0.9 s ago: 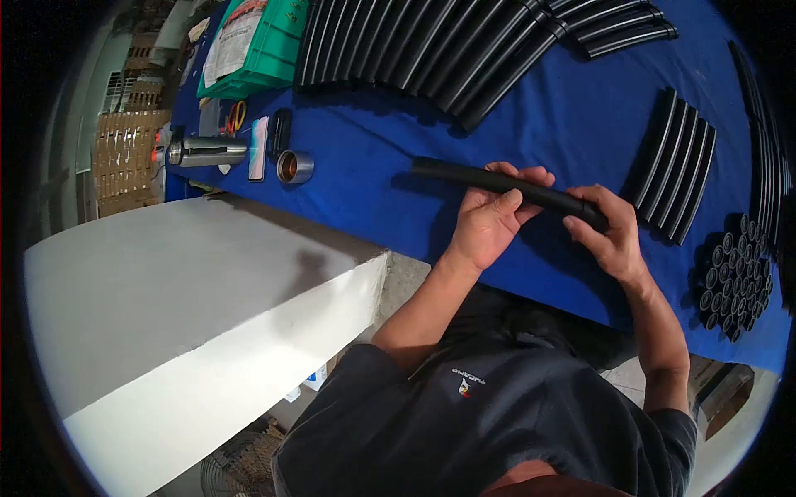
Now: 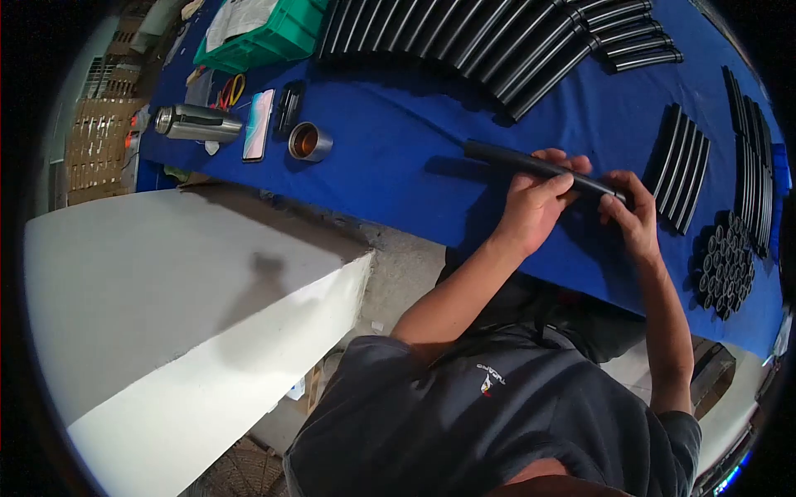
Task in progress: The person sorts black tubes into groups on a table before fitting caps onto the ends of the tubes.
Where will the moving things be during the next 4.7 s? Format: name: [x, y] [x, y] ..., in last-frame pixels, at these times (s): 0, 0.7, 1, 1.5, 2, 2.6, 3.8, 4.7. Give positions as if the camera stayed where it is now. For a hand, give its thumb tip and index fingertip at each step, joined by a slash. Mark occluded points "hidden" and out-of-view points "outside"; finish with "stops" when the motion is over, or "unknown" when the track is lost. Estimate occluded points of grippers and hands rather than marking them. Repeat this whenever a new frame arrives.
black tube with end cap: [547, 170] [558, 179] [566, 181] [573, 183] [578, 180] stops
left hand: [567, 177]/[562, 155] [557, 164]/[568, 168] [552, 166]/[569, 168] [558, 167]/[579, 167] [566, 166]/[581, 162] [564, 167]/[584, 166] [560, 162]/[584, 160] [565, 181]/[577, 156]
right hand: [604, 196]/[603, 178] [563, 273]/[561, 259] [571, 257]/[569, 244] [594, 246]/[589, 234] [571, 279]/[563, 266] [557, 340]/[561, 325] [620, 302]/[616, 287] [615, 299]/[610, 284]

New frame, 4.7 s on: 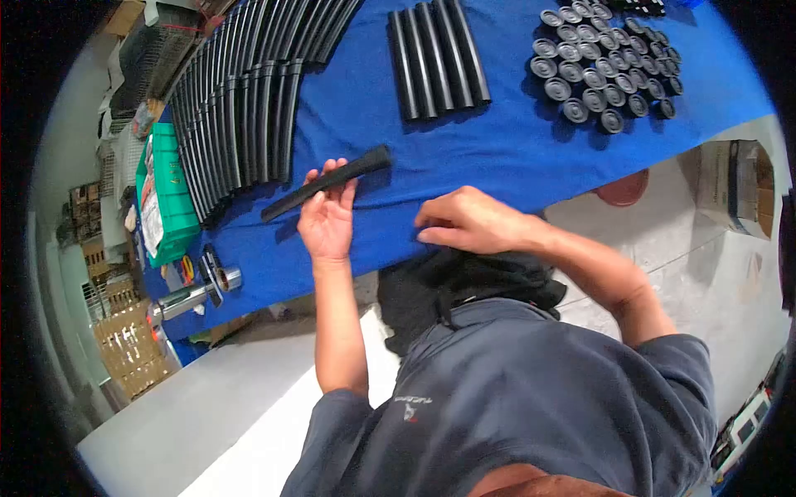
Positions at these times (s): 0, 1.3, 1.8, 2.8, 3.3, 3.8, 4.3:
black tube with end cap: [326, 181] [311, 173] [310, 174] [280, 136] outside outside outside
left hand: [318, 196]/[312, 172] [308, 191]/[303, 172] [309, 183]/[305, 171] [277, 166]/[264, 139] [377, 5]/outside [371, 10]/outside [371, 8]/outside
right hand: [426, 240]/[425, 228] [354, 169]/[350, 148] [355, 169]/[351, 150] [342, 181]/[340, 148] [363, 204]/[357, 190] stops

